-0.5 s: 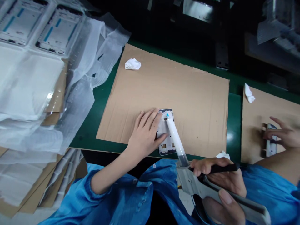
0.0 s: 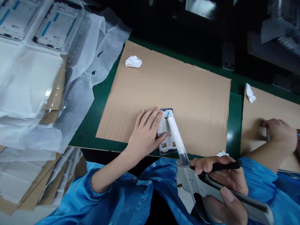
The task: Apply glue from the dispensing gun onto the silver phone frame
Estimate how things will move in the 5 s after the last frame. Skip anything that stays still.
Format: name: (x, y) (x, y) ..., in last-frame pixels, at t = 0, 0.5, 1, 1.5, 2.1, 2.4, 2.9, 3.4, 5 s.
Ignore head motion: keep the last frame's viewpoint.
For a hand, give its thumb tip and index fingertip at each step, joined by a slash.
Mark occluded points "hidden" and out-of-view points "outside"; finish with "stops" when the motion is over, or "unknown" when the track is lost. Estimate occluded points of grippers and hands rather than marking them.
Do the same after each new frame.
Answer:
gray glue dispensing gun with white syringe: (198, 181) (198, 180) (197, 180) (196, 181) (194, 183) (193, 184) (194, 185) (195, 185) (204, 178)
right hand: (226, 188)/(217, 162) (224, 180)/(216, 161) (219, 180)/(223, 176) (217, 183)/(221, 178) (213, 187)/(219, 179) (213, 186)/(217, 179) (214, 185)/(218, 180) (215, 187)/(220, 182) (232, 177)/(232, 168)

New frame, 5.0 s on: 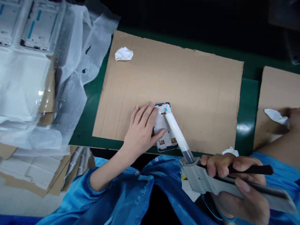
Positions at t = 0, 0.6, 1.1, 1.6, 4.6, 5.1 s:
gray glue dispensing gun with white syringe: (204, 179) (206, 177) (205, 176) (205, 176) (215, 190) (235, 211)
right hand: (237, 180)/(237, 169) (242, 176)/(235, 170) (241, 176)/(235, 170) (238, 172)/(233, 168) (248, 200)/(237, 151) (267, 213)/(266, 171)

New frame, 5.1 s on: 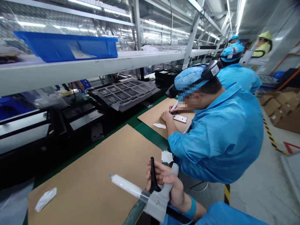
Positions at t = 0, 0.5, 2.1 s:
gray glue dispensing gun with white syringe: (155, 199) (161, 190) hidden
right hand: (163, 180)/(146, 167) (173, 172)/(159, 159) unknown

